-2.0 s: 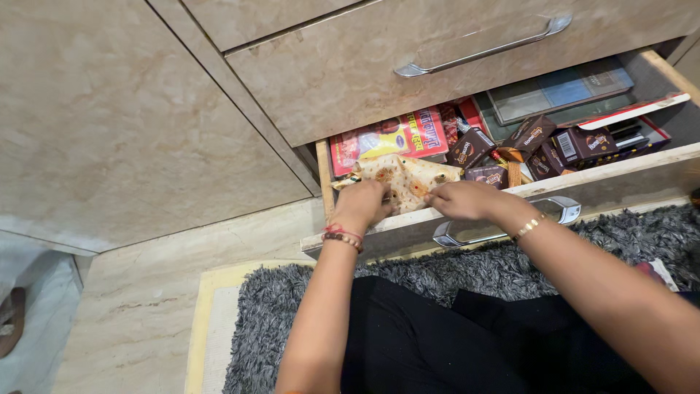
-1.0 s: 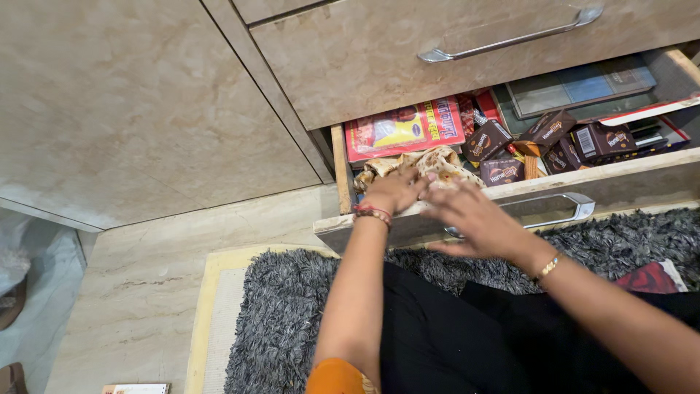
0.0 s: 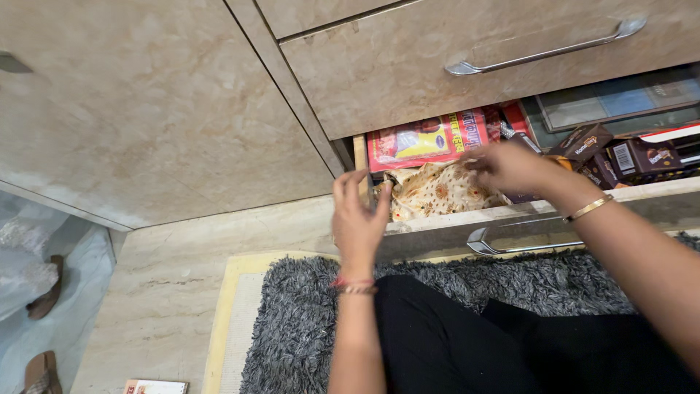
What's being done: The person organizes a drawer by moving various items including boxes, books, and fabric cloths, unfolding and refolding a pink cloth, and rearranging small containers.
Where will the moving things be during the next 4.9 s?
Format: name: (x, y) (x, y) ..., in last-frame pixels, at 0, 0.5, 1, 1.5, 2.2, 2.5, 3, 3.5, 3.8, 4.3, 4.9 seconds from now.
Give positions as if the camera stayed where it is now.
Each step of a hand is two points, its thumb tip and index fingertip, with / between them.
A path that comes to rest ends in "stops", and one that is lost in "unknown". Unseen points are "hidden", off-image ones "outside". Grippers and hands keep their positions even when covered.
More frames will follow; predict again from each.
cream embroidered cloth: (437, 192) (429, 191) (432, 195) (434, 190) (434, 189) (443, 190) (449, 196) (410, 202) stops
red and purple carton: (676, 147) (676, 147) (676, 147) (676, 147) (676, 147) (676, 147) (676, 147) (676, 147) (676, 147) (676, 147) (677, 129)
left hand: (388, 191)/(366, 175) (367, 206)/(360, 206) (463, 161)/(462, 158) (409, 192)/(422, 168) (435, 199)/(411, 185) (430, 195)/(410, 186) (426, 188)/(413, 179) (512, 165)/(516, 152) (599, 171)/(600, 149) (609, 184)/(614, 130) (607, 191)/(622, 144)
right hand: (475, 176)/(458, 164) (463, 195)/(456, 181) (442, 194)/(437, 165) (449, 197)/(452, 199) (457, 203)/(458, 181) (492, 251)/(494, 239) (524, 229)/(524, 224) (667, 175)/(663, 180) (675, 154)/(692, 145) outside (699, 117)/(698, 111)

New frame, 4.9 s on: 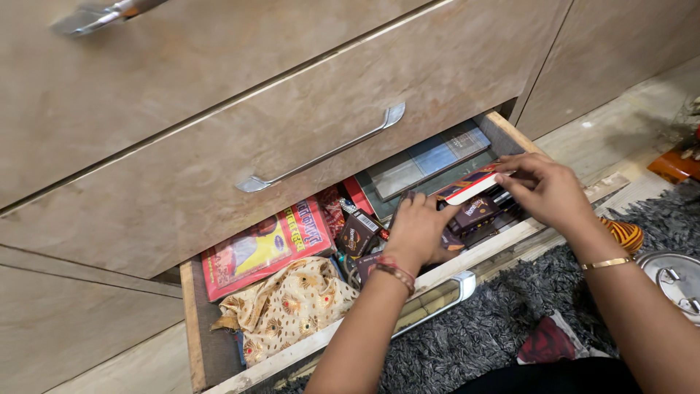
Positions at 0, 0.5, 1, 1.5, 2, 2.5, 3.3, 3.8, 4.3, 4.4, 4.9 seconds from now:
brown Homelites matchbox: (470, 213) (438, 210) (410, 185) (413, 187) (410, 189) (395, 178) (470, 203) (483, 206) (492, 217) stops
brown Homelites matchbox: (435, 246) (435, 246) (435, 246) (435, 246) (435, 246) (427, 238) (500, 183) (513, 179) (515, 182) (514, 184) (520, 189)
brown Homelites matchbox: (415, 216) (415, 216) (415, 216) (415, 216) (415, 216) (415, 216) hidden hidden (424, 221) (424, 223) (477, 164)
red and purple carton: (487, 195) (484, 196) (464, 202) (457, 204) (459, 216) (475, 228) stops
left hand: (456, 258)/(455, 208) (442, 222)/(424, 204) (413, 181)/(396, 179) (415, 183)/(399, 176) (411, 186)/(394, 178) (386, 173)/(371, 173) (475, 201)/(447, 181) (479, 195)/(466, 183) (432, 246)/(400, 216) (431, 247)/(401, 219) (478, 170)/(455, 161)
right hand: (500, 178)/(499, 170) (508, 178)/(503, 165) (493, 212)/(480, 194) (481, 217)/(457, 192) (487, 228)/(477, 215) (427, 256)/(450, 230) (493, 211)/(517, 189) (503, 196)/(486, 170) (518, 177)/(511, 162) (520, 176)/(513, 161) (534, 169)/(529, 158)

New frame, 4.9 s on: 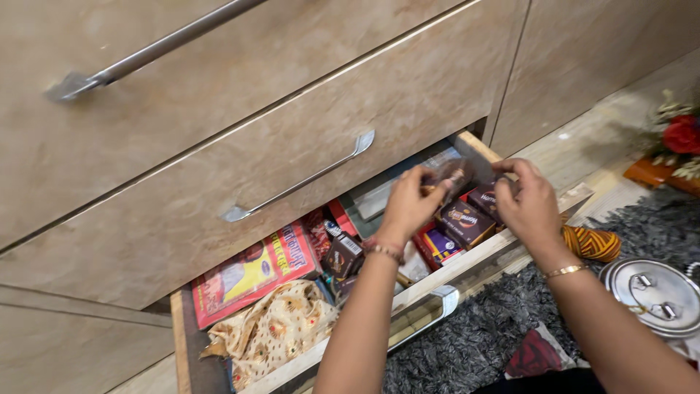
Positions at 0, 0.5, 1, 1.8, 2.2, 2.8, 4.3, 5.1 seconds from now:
cream embroidered cloth: (273, 331) (273, 331) (273, 331) (273, 331) (273, 331) (273, 331) (293, 364) (266, 388)
thick red and yellow book: (254, 274) (254, 274) (254, 274) (254, 274) (254, 274) (256, 260) (263, 255) (267, 256)
brown Homelites matchbox: (489, 199) (519, 213) stops
brown Homelites matchbox: (450, 177) (462, 179) (464, 198) stops
brown Homelites matchbox: (359, 292) (359, 292) (359, 292) (369, 312) (364, 316) (374, 311) stops
left hand: (451, 183)/(431, 175) (455, 170)/(452, 168) (342, 276)/(330, 268) (364, 352)/(343, 344) (361, 349)/(345, 322) (242, 317)/(242, 315) (266, 334)/(248, 300) (260, 333)/(248, 302)
right hand: (503, 179)/(498, 168) (483, 187)/(479, 176) (438, 230)/(442, 216) (378, 325)/(405, 325) (304, 274)/(328, 265) (327, 247)/(314, 240) (322, 322)/(312, 323) (293, 363)/(331, 339)

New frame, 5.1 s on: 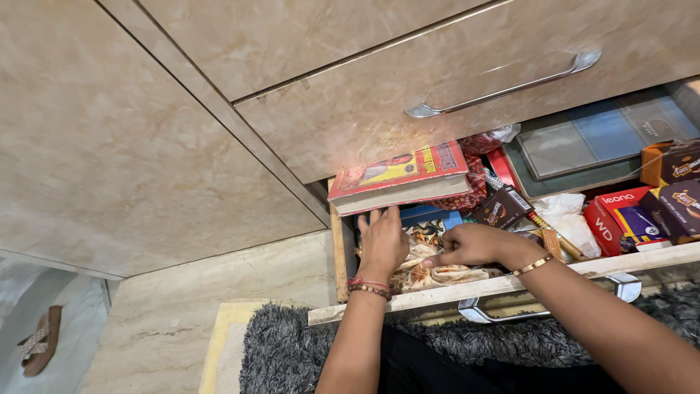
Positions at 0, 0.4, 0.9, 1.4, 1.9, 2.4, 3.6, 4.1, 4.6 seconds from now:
cream embroidered cloth: (429, 268) (439, 251) stops
thick red and yellow book: (399, 176) (409, 190) (410, 192) stops
grey-blue and green book stack: (602, 140) (602, 140) (602, 140) (605, 139) (623, 119) (623, 119) (631, 118) (625, 124) (606, 139)
left hand: (398, 234)/(394, 204) (423, 222)/(413, 230) (425, 222)/(414, 230) (506, 205)/(496, 200) (545, 168)/(548, 171) (543, 178)/(544, 177) (542, 165)/(534, 154) (541, 171)/(533, 163) (553, 173)/(551, 178)
right hand: (428, 267)/(460, 263) (466, 216)/(477, 216) (603, 160)/(618, 171) (642, 151)/(623, 156) (684, 164)/(625, 137) (670, 166)/(625, 139) (547, 162)/(541, 152) (632, 176)/(649, 174) (615, 170)/(638, 180)

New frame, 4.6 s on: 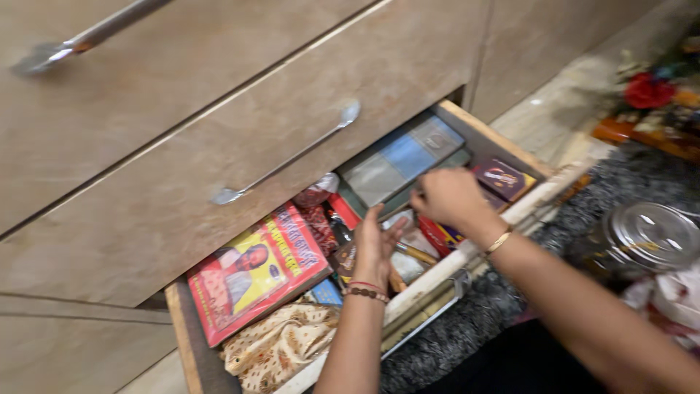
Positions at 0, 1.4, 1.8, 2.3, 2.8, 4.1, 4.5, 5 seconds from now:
orange and yellow thread spool: hidden hidden (588, 97) (429, 221) (435, 215) (406, 211) (405, 184) (382, 185)
steel jar with lid: (643, 243) (643, 243) (643, 243) (643, 243) (643, 243) (643, 243) (625, 243) (645, 195)
marble-pattern drawer with chrome handle: (290, 160) (290, 160) (290, 160) (300, 162) (301, 180) (387, 305) stops
left hand: (378, 207)/(382, 208) (443, 248)/(438, 247) (427, 239)/(416, 221) (333, 194)/(295, 150) (357, 202)/(302, 176) (426, 216)/(394, 178) (421, 185)/(392, 167) (388, 174)/(358, 171)
right hand: (415, 193)/(434, 194) (563, 169)/(566, 142) (548, 142)/(566, 118) (422, 246)/(431, 204) (432, 241)/(442, 195) (444, 257)/(455, 173) (600, 244)/(649, 186) (621, 229)/(691, 148)

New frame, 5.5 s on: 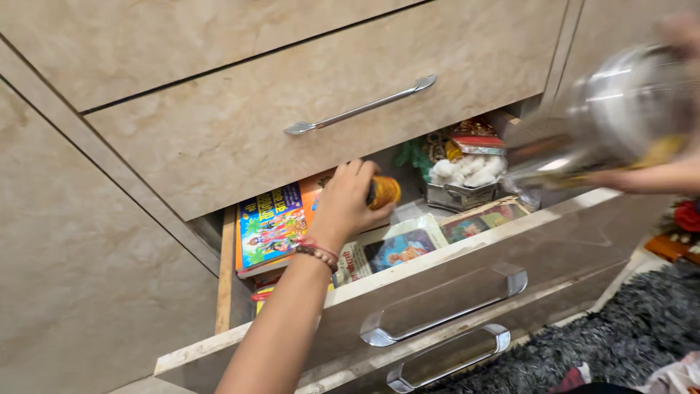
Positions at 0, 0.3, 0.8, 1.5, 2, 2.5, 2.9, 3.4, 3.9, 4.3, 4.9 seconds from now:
orange and yellow thread spool: (381, 193) (378, 193) (351, 181) (346, 182) (361, 175) (407, 176) (411, 190) (412, 196) stops
steel jar with lid: (602, 120) (424, 161) (402, 174) (383, 182) (381, 178) (376, 172) stops
left hand: (393, 200)/(378, 167) (395, 208)/(383, 177) (376, 191)/(352, 169) (370, 192)/(344, 175) (378, 183)/(340, 162) (360, 241)/(353, 198) (372, 225)/(358, 191) (340, 236)/(352, 196) (339, 239)/(339, 203) (347, 234)/(343, 201) (358, 230)/(340, 205)
right hand: (560, 206)/(585, 66) (441, 202)/(421, 117) (407, 211)/(412, 141) (406, 193)/(389, 153) (402, 194)/(373, 169) (425, 190)/(408, 168) (422, 205)/(404, 173) (422, 206)/(402, 181) (417, 198)/(406, 175) (384, 197)/(398, 196) (381, 211)/(377, 199)

